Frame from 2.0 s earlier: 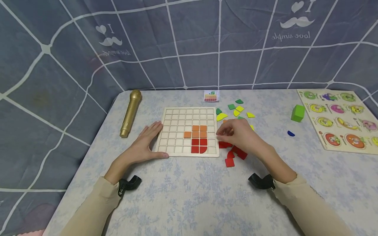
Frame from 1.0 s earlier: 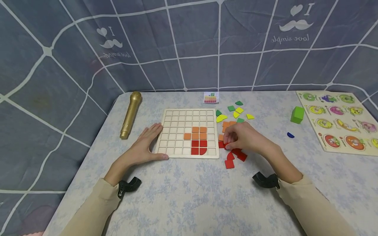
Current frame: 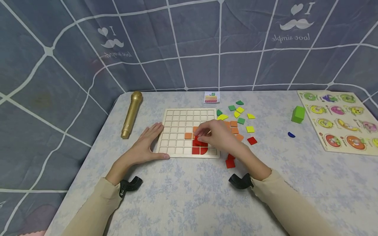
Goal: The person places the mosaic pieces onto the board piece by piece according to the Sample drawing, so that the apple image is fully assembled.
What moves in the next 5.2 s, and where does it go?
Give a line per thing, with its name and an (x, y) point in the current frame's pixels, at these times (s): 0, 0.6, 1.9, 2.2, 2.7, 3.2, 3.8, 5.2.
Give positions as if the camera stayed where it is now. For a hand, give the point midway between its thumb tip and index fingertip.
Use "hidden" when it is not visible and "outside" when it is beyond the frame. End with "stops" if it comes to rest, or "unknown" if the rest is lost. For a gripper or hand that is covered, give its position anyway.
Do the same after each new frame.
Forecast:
red square tile: (198, 141) (189, 142) stops
red square tile: (227, 145) (227, 145) (227, 145) (227, 145) (223, 144) (223, 145) (209, 144) (186, 151)
right hand: (195, 139) (185, 140) (194, 145) (213, 139) (220, 145) (219, 146) (205, 147) (182, 153)

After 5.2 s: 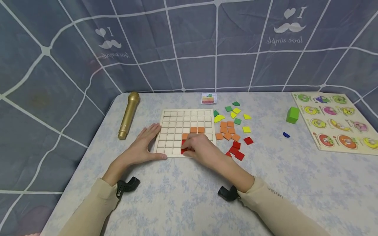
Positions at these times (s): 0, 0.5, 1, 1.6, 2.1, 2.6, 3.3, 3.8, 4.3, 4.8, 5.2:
red square tile: (236, 145) (236, 145) (236, 145) (236, 145) (236, 144) (236, 144) (222, 139) (186, 138) (177, 141) stops
right hand: (180, 153) (190, 142) (206, 133) (230, 139) (233, 144) (233, 145) (220, 139) (184, 138) (174, 140) (177, 142) (194, 137)

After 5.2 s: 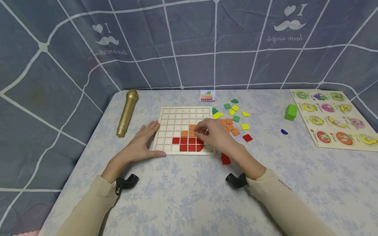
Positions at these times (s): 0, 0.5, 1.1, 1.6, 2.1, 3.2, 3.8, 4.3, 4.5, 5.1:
red square tile: (247, 138) (247, 138) (247, 138) (247, 136) (237, 130) (177, 145) (175, 148) stops
right hand: (193, 134) (224, 130) (244, 136) (244, 138) (235, 133) (172, 147) (175, 147) (201, 135) (210, 132) (214, 134)

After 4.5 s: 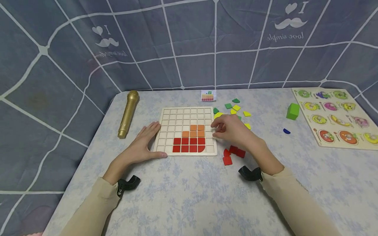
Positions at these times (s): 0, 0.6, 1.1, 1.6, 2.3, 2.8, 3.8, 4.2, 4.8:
orange square tile: (219, 134) (219, 133) (217, 131) (189, 132) (177, 135) stops
red square tile: (227, 161) (227, 161) (227, 161) (227, 161) (227, 161) (227, 161) (227, 161) (226, 156) (226, 149)
right hand: (211, 133) (216, 135) (213, 133) (185, 133) (174, 136) (192, 134) (222, 164) (222, 160) (221, 151)

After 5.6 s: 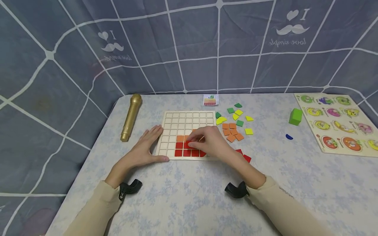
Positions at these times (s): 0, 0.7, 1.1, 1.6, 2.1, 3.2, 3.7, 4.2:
red square tile: (191, 143) (171, 145) stops
right hand: (186, 143) (169, 144) (168, 145) (168, 145) (170, 145) (230, 148) (235, 154) (234, 152)

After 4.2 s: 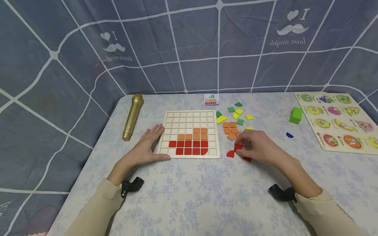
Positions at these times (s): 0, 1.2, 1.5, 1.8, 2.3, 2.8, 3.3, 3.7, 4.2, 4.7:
red square tile: (238, 147) (182, 150) (176, 150) (172, 151) stops
red square tile: (247, 159) (247, 159) (247, 159) (247, 159) (247, 159) (247, 159) (247, 159) (247, 159) (247, 156) (239, 151)
right hand: (235, 150) (177, 151) (171, 152) (168, 154) (173, 154) (195, 150) (220, 150) (234, 153) (242, 159) (235, 153)

